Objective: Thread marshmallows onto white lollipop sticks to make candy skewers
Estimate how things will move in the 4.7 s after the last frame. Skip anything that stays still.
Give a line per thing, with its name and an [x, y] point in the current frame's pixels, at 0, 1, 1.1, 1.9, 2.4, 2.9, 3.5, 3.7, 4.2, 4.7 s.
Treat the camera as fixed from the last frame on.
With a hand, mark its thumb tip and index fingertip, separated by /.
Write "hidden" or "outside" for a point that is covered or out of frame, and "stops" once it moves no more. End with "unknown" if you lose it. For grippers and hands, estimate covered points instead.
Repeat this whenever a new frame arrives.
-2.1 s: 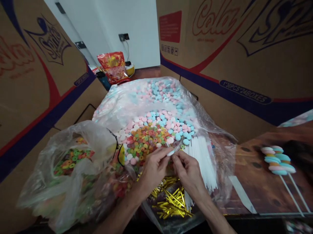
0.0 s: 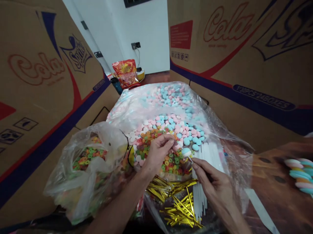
white lollipop stick: [190, 159] [182, 160] [182, 159] [208, 161] [202, 164] [193, 167] [184, 170] [183, 169] [195, 159] [199, 164]
white and pale blue marshmallow: [186, 153] [178, 154] [178, 153] [207, 157] [200, 159] [191, 162] [182, 165] [181, 165] [193, 154] [197, 159]
green candy ring: [175, 140] [171, 146] [171, 146] [203, 152] [197, 154] [186, 155] [179, 159] [178, 159] [191, 150] [195, 155]
blue marshmallow: hidden hidden hidden hidden [182, 138] [178, 141] [174, 152] [173, 153] [190, 146] [193, 150]
left hand: [177, 139]/[176, 141] [171, 141]/[174, 140] [171, 141]/[173, 141] [184, 139]/[186, 137] [181, 141]/[183, 138] [178, 145]/[180, 137] [173, 154]/[176, 148] [172, 155]/[175, 148] [175, 140]/[180, 134] [179, 144]/[180, 144]
right hand: [193, 165]/[188, 160] [186, 165]/[181, 161] [185, 163]/[181, 163] [207, 163]/[205, 169] [203, 164]/[200, 170] [194, 169]/[191, 173] [185, 170]/[185, 181] [183, 171]/[183, 182] [195, 158]/[196, 169] [199, 163]/[198, 172]

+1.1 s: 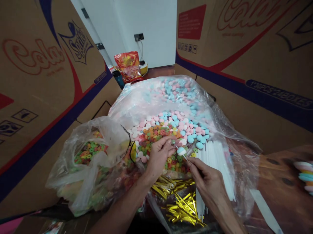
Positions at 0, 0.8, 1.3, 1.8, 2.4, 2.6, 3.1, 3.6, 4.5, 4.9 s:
white lollipop stick: [185, 157] [213, 160] [207, 163] [198, 166] [188, 168] [187, 167] [200, 157] [203, 162] [202, 162] [207, 161]
white and pale blue marshmallow: [181, 151] [212, 155] [205, 158] [196, 160] [186, 163] [185, 163] [198, 153] [202, 157] [201, 157] [205, 156]
green candy ring: [175, 143] [208, 151] [202, 152] [190, 153] [182, 157] [182, 157] [196, 148] [199, 153] [199, 153] [203, 152]
blue marshmallow: hidden hidden [186, 136] [182, 138] [177, 149] [177, 150] [194, 144] [197, 148] [196, 148] [201, 146]
left hand: [175, 138]/[177, 138] [188, 136]/[190, 134] [185, 138]/[187, 135] [182, 142]/[184, 135] [177, 151]/[179, 145] [176, 153]/[179, 146] [179, 137]/[185, 132] [183, 142]/[184, 141] [181, 142]/[183, 144] [185, 145]/[190, 144]
right hand: [189, 162]/[184, 161] [212, 162]/[210, 168] [208, 163]/[204, 168] [199, 168]/[195, 171] [190, 169]/[189, 179] [187, 169]/[186, 180] [200, 157]/[201, 168] [204, 162]/[202, 170] [203, 162]/[201, 169] [208, 162]/[202, 165]

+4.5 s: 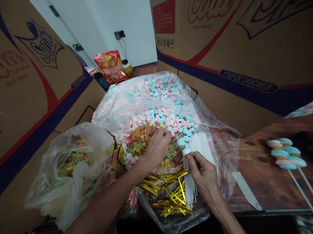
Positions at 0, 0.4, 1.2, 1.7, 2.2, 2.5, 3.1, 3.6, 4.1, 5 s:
white lollipop stick: [188, 155] [191, 154] [192, 154] [191, 155] [178, 159] [177, 159] [175, 160] [175, 161] [184, 157] [201, 152]
white and pale blue marshmallow: [186, 151] [190, 149] [190, 150] [188, 151] [175, 155] [174, 155] [170, 157] [171, 157] [181, 153] [199, 147]
green candy ring: [184, 147] [188, 145] [188, 146] [186, 146] [173, 151] [172, 150] [169, 152] [169, 153] hidden hidden
blue marshmallow: [181, 142] [186, 140] [186, 141] [184, 141] [169, 146] [167, 146] [164, 148] [165, 149] [177, 146] [196, 139]
orange candy ring: hidden hidden hidden hidden [162, 136] [162, 138] [159, 142] [160, 145] [173, 140] [194, 134]
left hand: [168, 139]/[170, 140] [171, 141]/[176, 140] [169, 147]/[172, 148] [173, 152]/[175, 151] [162, 137]/[164, 135] [159, 140]/[163, 137] [158, 137]/[160, 135] [161, 142]/[163, 141] [172, 138]/[177, 140] [175, 142]/[179, 146]
right hand: [188, 155]/[187, 162] [192, 155]/[189, 158] [192, 156]/[189, 158] [191, 157]/[188, 160] [179, 160]/[176, 163] [177, 161]/[174, 162] [173, 162]/[172, 164] [174, 163]/[173, 167] [184, 157]/[183, 165] [200, 151]/[197, 155]

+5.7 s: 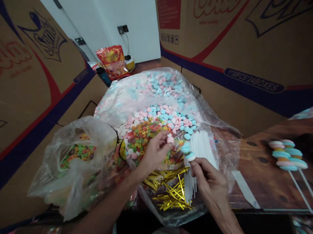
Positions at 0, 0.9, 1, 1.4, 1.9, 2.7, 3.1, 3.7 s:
white lollipop stick: [193, 162] [180, 162] [179, 161] [176, 161] [176, 154] [269, 163] hidden hidden
white and pale blue marshmallow: [191, 157] [176, 157] [175, 157] [171, 156] [170, 150] [268, 155] [278, 163] [278, 163]
blue marshmallow: [186, 148] [173, 150] [172, 150] [169, 150] [167, 144] [263, 146] [272, 154] [272, 154]
orange candy ring: [182, 143] [170, 145] [169, 145] [167, 143] [165, 141] [259, 142] [267, 149] [267, 149]
pink and white marshmallow: [170, 138] [167, 141] [167, 142] [166, 142] [162, 138] [256, 137] [263, 145] [263, 145]
left hand: [173, 142]/[173, 135] [166, 143]/[170, 140] [166, 143]/[170, 140] [166, 145]/[171, 141] [161, 139]/[162, 132] [156, 132]/[157, 126] [150, 128]/[153, 127] [163, 120]/[164, 124]
right hand: [192, 162]/[190, 168] [179, 161]/[181, 171] [178, 160]/[180, 171] [174, 160]/[178, 172] [175, 156]/[173, 162] [272, 167]/[265, 167] [243, 154]/[236, 148] [199, 144]/[202, 149]

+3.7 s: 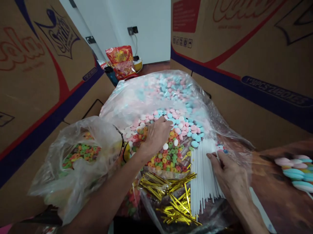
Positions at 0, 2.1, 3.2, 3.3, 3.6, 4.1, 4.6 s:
white lollipop stick: [215, 155] [182, 164] [193, 162] [194, 161] [194, 165] [187, 165] [183, 163]
pink marshmallow: hidden [164, 144] [184, 156] [192, 156] [192, 159] [184, 159] [181, 158]
left hand: [171, 125]/[171, 129] [169, 143]/[169, 138] [180, 159]/[186, 150] [173, 145]/[182, 140] [170, 144]/[175, 140] [174, 143]/[175, 142] [176, 149]/[177, 146]
right hand: [208, 153]/[211, 159] [184, 176]/[182, 168] [186, 160]/[187, 170] [194, 161]/[194, 170] [195, 165]/[195, 174] [188, 166]/[186, 174] [184, 165]/[182, 172]

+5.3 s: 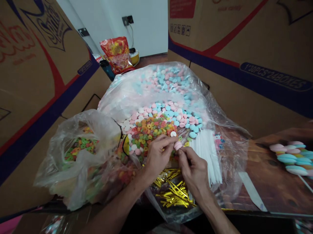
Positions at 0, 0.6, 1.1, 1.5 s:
white lollipop stick: [180, 150] [178, 153] [175, 157] [178, 142]
pink marshmallow: [178, 146] [176, 148] [172, 148] [182, 150]
left hand: [174, 142]/[178, 138] [170, 137]/[170, 132] [169, 137]/[167, 132] [180, 142]/[177, 136]
right hand: [180, 152]/[177, 155] [178, 154]/[177, 160] [176, 162]/[171, 160] [183, 154]/[183, 163]

